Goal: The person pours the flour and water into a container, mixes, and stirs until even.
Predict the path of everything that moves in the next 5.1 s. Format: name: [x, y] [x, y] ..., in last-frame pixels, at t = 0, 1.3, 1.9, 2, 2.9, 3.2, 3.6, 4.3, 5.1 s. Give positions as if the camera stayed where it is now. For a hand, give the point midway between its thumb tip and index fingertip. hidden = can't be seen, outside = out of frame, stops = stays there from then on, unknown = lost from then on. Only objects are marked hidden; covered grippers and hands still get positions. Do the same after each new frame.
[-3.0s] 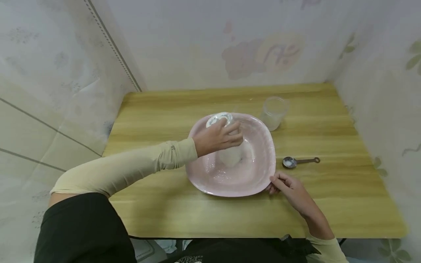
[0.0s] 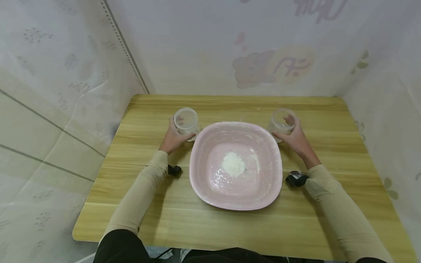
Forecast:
clear plastic water cup: [282, 124] [286, 117] [267, 127] [265, 128] [258, 133] [255, 137] [250, 140] [261, 132] [253, 145]
left hand: [182, 124] [190, 150] stops
right hand: [278, 123] [279, 115] [264, 127] [263, 128] [256, 131] [250, 134] [248, 136] [260, 131] [246, 144]

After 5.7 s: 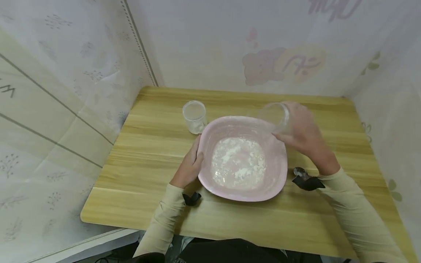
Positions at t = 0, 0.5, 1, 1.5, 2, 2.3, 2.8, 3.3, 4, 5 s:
clear plastic water cup: [274, 118] [299, 124] [296, 128] stops
metal spoon: [300, 172] [300, 172] [300, 172] [300, 172] [312, 175] [310, 176] [309, 167] [276, 144] [250, 137] [256, 155]
right hand: [273, 120] [294, 122] [292, 127] [311, 145] [320, 181] [319, 186] [325, 172] [296, 148] [256, 135] [266, 152]

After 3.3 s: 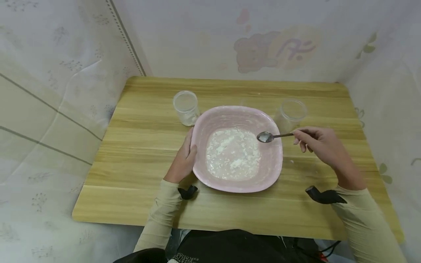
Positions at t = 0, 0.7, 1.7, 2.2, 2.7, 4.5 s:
metal spoon: [276, 136] [248, 128] [256, 148] [234, 126] [216, 157] hidden
right hand: [291, 136] [251, 124] [261, 141] [242, 126] [220, 155] unknown

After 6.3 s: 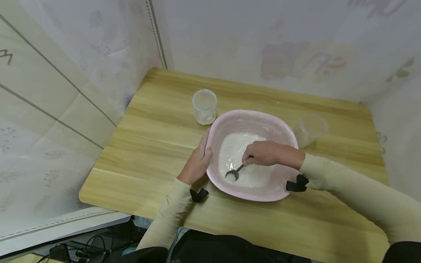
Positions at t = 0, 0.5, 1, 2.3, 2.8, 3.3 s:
metal spoon: [237, 170] [245, 150] [252, 132] [246, 147] [262, 139] [258, 176]

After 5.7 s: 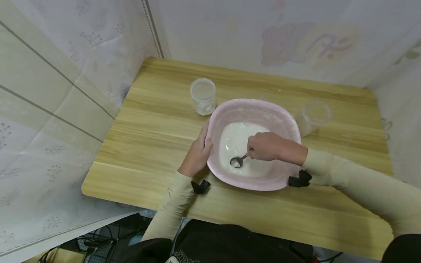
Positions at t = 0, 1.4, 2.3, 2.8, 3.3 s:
metal spoon: [241, 159] [268, 113] [272, 120] [265, 161] [256, 121]
right hand: [248, 152] [275, 113] [278, 121] [266, 157] [257, 122]

